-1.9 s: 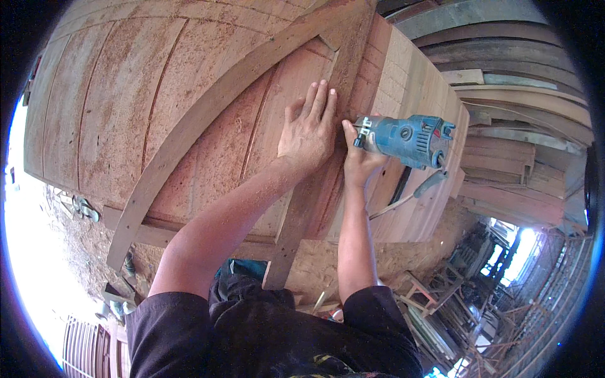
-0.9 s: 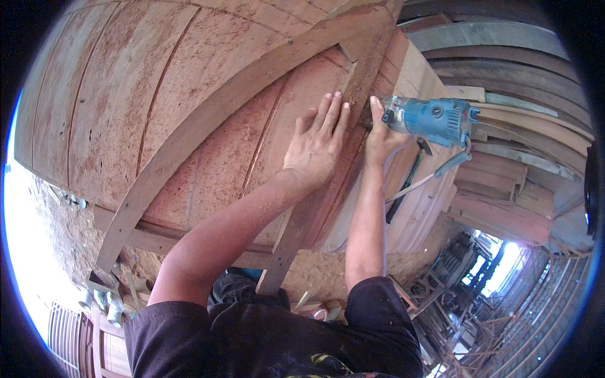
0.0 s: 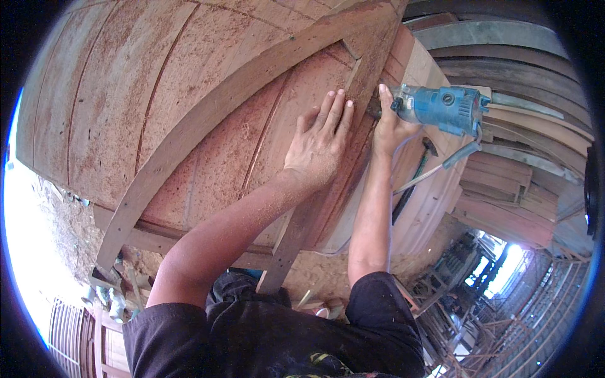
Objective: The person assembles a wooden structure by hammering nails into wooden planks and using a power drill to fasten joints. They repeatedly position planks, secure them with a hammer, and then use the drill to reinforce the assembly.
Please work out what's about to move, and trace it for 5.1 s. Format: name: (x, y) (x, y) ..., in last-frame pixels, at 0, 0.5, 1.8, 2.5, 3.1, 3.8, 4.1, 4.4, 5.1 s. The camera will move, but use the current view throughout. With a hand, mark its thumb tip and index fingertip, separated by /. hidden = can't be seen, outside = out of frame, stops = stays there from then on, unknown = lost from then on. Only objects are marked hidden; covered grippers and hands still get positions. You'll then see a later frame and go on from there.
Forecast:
blue electric trim router: (440, 108) (440, 104) (370, 280) (331, 280) (337, 271) (375, 226) (392, 199) (416, 157) (442, 118)
triangular wooden guide frame: (358, 101) (359, 100) (336, 147) (320, 186) (325, 174) (341, 144) (351, 123) (356, 111) (347, 136)
right hand: (384, 85)/(405, 87) (388, 80)/(412, 83) (335, 269)/(364, 257) (288, 256)/(328, 244) (296, 241)/(333, 229) (320, 196)/(361, 193) (339, 171)/(375, 167) (361, 134)/(389, 131) (386, 95)/(405, 94)

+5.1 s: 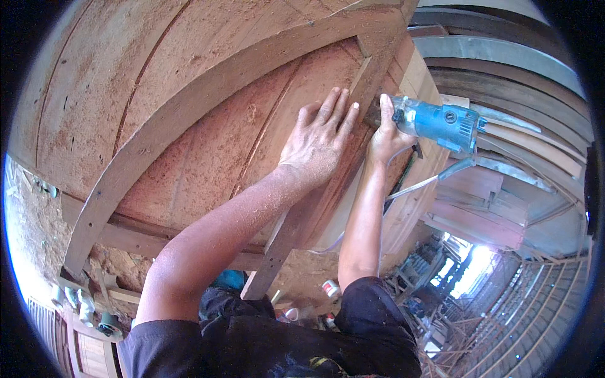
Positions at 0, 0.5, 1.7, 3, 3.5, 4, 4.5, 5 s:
blue electric trim router: (437, 124) (441, 116) (438, 119) (343, 319) (355, 322) (397, 260) (421, 220) (416, 209)
triangular wooden guide frame: (352, 132) (347, 144) (343, 133) (331, 142) (331, 142) (331, 142) (331, 142) (332, 147)
left hand: (347, 140)/(353, 105) (343, 145)/(355, 105) (342, 137)/(350, 104) (356, 310)/(357, 301) (370, 307)/(375, 304) (362, 247)/(380, 225) (182, 249)/(168, 227) (202, 234)/(227, 193)
right hand: (385, 97)/(403, 99) (391, 91)/(409, 93) (390, 85)/(415, 92) (294, 290)/(322, 278) (306, 292)/(334, 277) (354, 254)/(365, 244) (401, 206)/(399, 198) (405, 202)/(402, 199)

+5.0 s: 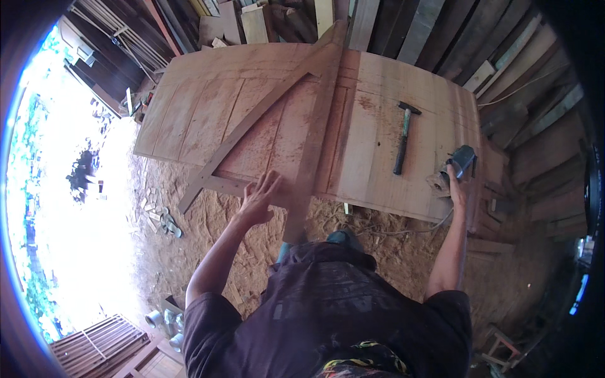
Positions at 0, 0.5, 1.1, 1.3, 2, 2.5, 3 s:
triangular wooden guide frame: (318, 128) (327, 121) (335, 116) (343, 115) (285, 115) (255, 153) (285, 196)
hammer with green and black handle: (404, 136) (404, 136) (404, 136) (404, 136) (404, 136) (404, 131) (322, 141)
left hand: (266, 211)/(277, 177) (280, 202)/(290, 177) (295, 197)/(299, 178) (293, 198)/(301, 180) (247, 174)/(244, 144) (139, 179)/(161, 180) (201, 221)/(220, 219)
right hand: (448, 167)/(453, 172) (329, 188)/(328, 201) (345, 188)/(342, 192) (349, 183)/(346, 188) (389, 163)/(408, 158) (395, 148)/(397, 153) (338, 167)/(338, 154)

